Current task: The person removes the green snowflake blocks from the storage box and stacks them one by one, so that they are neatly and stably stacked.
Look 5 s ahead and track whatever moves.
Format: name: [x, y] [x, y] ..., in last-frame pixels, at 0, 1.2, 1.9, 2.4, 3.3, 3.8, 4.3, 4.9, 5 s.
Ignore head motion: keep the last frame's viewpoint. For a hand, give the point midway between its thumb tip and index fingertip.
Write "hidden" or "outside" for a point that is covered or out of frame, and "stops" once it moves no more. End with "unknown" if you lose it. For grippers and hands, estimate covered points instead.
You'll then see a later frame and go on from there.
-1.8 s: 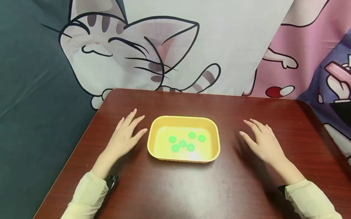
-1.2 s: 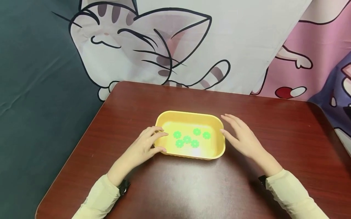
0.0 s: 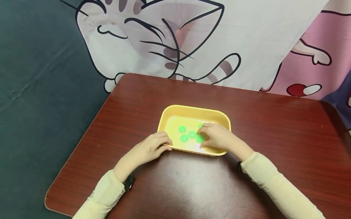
green snowflake block: [200, 139] [198, 138] [205, 131] [229, 128] [245, 139] [242, 142] stops
right hand: [199, 141] [197, 140] [205, 133] [229, 130] [245, 143] [242, 144] [243, 146] [242, 139] [242, 137]

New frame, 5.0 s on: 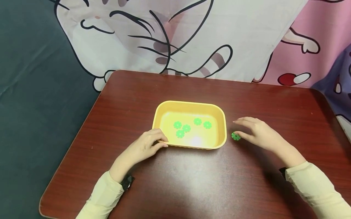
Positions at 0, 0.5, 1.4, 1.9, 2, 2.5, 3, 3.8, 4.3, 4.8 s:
green snowflake block: [186, 128] [186, 128] [186, 128] [186, 128] [186, 128] [186, 130] [186, 130] [199, 125] [225, 123] [237, 125]
right hand: [236, 130] [219, 121] [183, 132] [182, 132] [183, 132] [183, 132] [184, 133] [198, 127] [225, 126] [237, 127]

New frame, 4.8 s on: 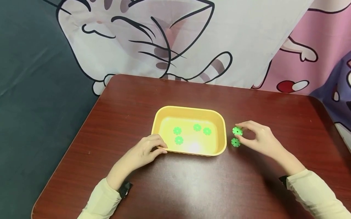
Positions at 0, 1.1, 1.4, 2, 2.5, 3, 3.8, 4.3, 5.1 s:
green snowflake block: [237, 131] [236, 142] stops
right hand: [237, 133] [235, 142] [235, 143] [235, 142] [234, 142] [234, 140] [220, 127] [190, 133] [176, 144]

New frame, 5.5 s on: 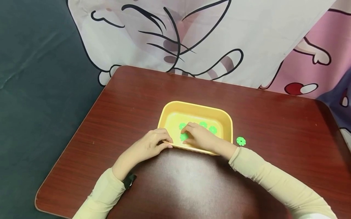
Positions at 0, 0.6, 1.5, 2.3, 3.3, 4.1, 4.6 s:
green snowflake block: [184, 137] [185, 137] [186, 137] [218, 131] [246, 138] [243, 139] [242, 140]
right hand: [182, 139] [182, 139] [184, 139] [216, 133] [245, 139] [242, 141] [241, 141]

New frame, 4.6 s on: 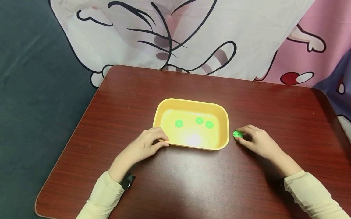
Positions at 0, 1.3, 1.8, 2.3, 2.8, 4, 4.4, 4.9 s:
right hand: [237, 136] [240, 134] [231, 125] [206, 118] [185, 125] [177, 130] stops

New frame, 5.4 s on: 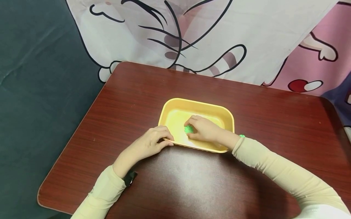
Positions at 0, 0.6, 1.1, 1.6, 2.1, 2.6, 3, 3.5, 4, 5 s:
green snowflake block: [189, 130] [202, 122] [216, 123] [235, 124] [247, 130] [245, 137] [245, 137] [244, 138] stops
right hand: [186, 130] [199, 125] [215, 125] [233, 126] [246, 132] [244, 138] [244, 139] [242, 139] [243, 136] [214, 119]

